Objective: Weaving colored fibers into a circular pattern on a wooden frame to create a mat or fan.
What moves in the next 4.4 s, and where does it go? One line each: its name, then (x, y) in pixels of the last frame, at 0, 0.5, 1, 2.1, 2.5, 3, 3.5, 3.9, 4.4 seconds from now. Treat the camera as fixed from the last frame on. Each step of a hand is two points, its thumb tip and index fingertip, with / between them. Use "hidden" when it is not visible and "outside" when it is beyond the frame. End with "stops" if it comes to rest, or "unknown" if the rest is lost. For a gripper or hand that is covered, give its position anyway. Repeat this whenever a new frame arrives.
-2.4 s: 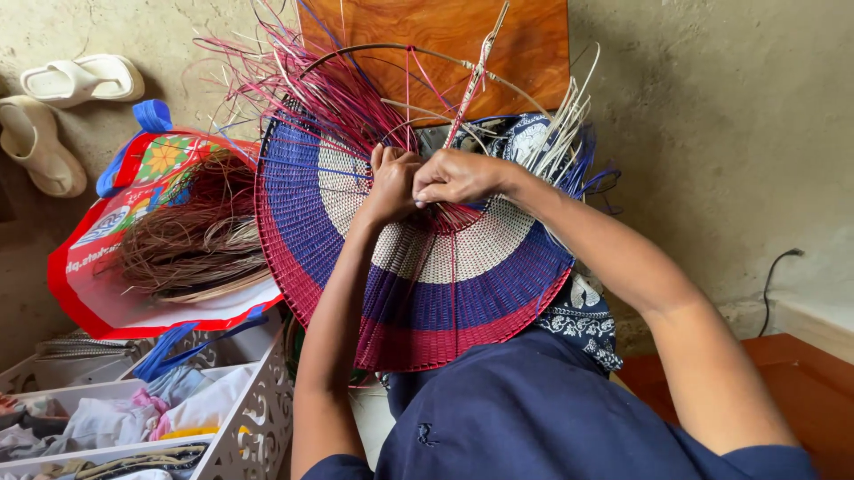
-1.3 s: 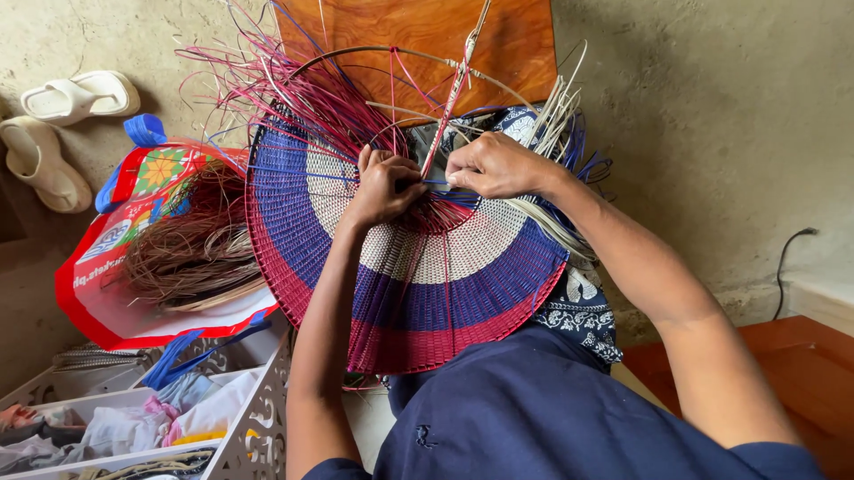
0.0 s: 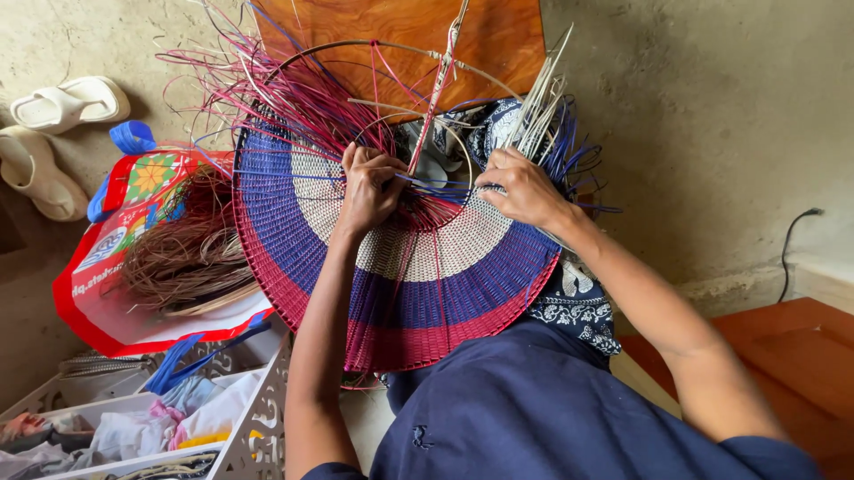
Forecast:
right hand: (483, 194)/(479, 186) (495, 177)/(501, 185) (474, 173)/(486, 175) (441, 151)/(443, 151) (418, 183)/(406, 172) (396, 175)/(398, 176) (434, 181)/(440, 178) (436, 172)/(437, 174) (400, 153)/(398, 152)

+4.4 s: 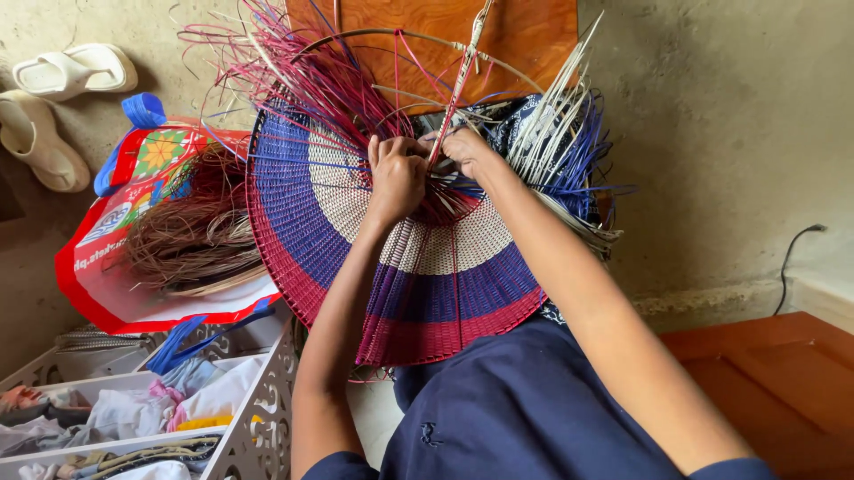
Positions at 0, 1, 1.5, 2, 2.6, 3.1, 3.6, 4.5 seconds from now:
left hand: (430, 165)/(426, 170) (439, 172)/(436, 173) (430, 145)/(433, 140) (430, 151)/(442, 144) (414, 130)/(412, 129) (414, 130)/(414, 132) (420, 172)/(418, 164) (420, 172)/(420, 156)
right hand: (419, 142)/(416, 141) (444, 146)/(445, 158) (458, 155)/(456, 161) (457, 135)/(454, 143) (447, 143)/(443, 140) (437, 158)/(445, 157) (429, 161)/(432, 161) (432, 168)/(425, 168)

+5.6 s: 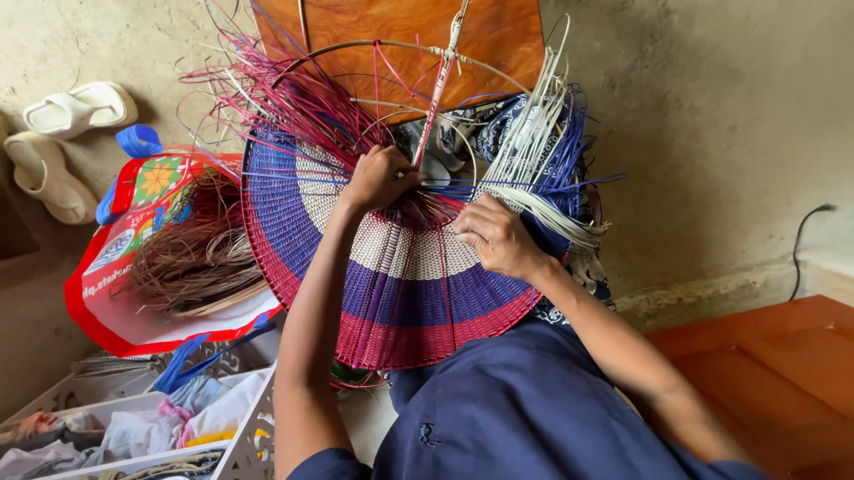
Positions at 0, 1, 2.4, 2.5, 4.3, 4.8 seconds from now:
round striped woven fan on hoop frame: (407, 227) (411, 222) (407, 216) (406, 217) (411, 211) (415, 207)
left hand: (423, 179)/(412, 177) (482, 165)/(465, 175) (481, 165)/(478, 158) (478, 177)/(478, 147) (571, 129)/(570, 117) (567, 87)/(554, 82)
right hand: (455, 235)/(461, 239) (520, 160)/(518, 170) (521, 202)/(538, 174) (539, 201)/(547, 194) unknown

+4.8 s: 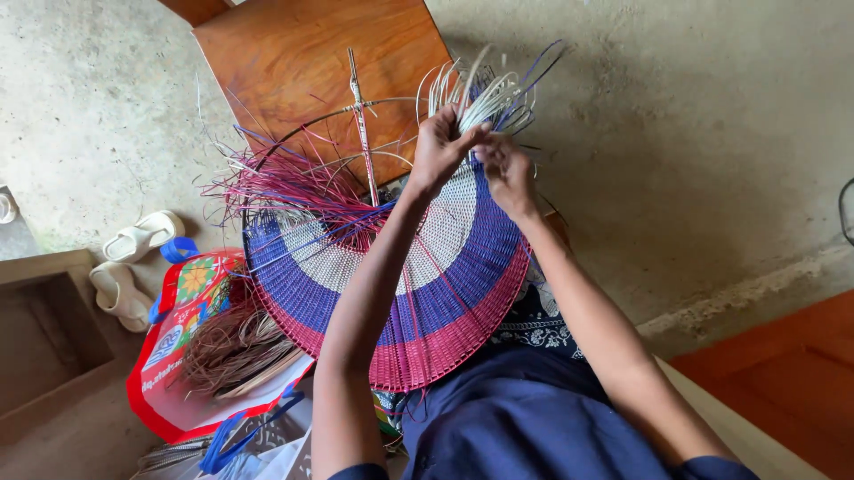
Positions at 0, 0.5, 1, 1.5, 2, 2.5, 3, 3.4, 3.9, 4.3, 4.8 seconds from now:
round striped woven fan on hoop frame: (387, 253) (393, 258) (397, 269) (399, 269) (397, 270) (397, 268) (396, 266) (405, 254) (401, 261) stops
left hand: (487, 127)/(477, 126) (478, 137)/(480, 116) (456, 210)/(456, 209) (460, 210)/(459, 209) (462, 218)/(462, 216) (463, 212)/(461, 210) (458, 213)/(459, 210) (467, 189)/(463, 193) (458, 206)/(454, 182) (459, 207)/(457, 194) (466, 209)/(462, 206)
right hand: (488, 163)/(478, 142) (441, 181)/(443, 175) (455, 203)/(457, 202) (452, 198)/(453, 193) (460, 221)/(456, 206) (459, 198)/(464, 195) (463, 204)/(466, 201) (462, 188)/(468, 181) (471, 210)/(471, 211) (475, 207)/(477, 209) (467, 221)/(469, 222)

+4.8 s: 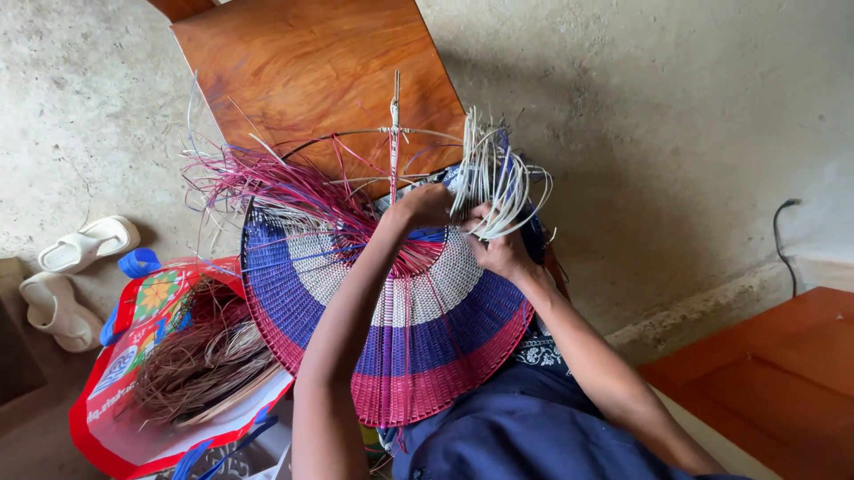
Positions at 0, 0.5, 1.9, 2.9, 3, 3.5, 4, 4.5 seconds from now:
right hand: (462, 232)/(465, 233) (466, 224)/(465, 223) (443, 224)/(458, 213) (459, 221)/(471, 217) (461, 203)/(477, 206) (455, 230)/(461, 224) (455, 216)/(462, 203) (460, 201)/(467, 197)

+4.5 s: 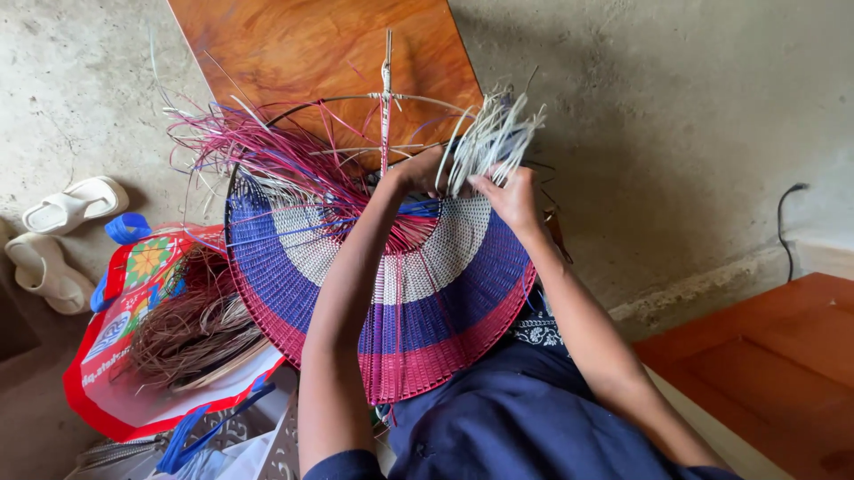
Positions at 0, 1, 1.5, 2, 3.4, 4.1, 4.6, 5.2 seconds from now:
left hand: (464, 196)/(455, 192) (459, 182)/(457, 184) (459, 183)/(455, 183) (476, 180)/(463, 184) (459, 181)/(457, 188) (475, 186)/(465, 183) (474, 175)/(473, 173) (465, 170)/(458, 168)
right hand: (470, 181)/(478, 177) (477, 197)/(482, 191) (472, 191)/(473, 187) (470, 170)/(475, 162) (475, 182)/(480, 178) (478, 183)/(482, 176) (488, 175)/(490, 176) (480, 173)/(482, 169)

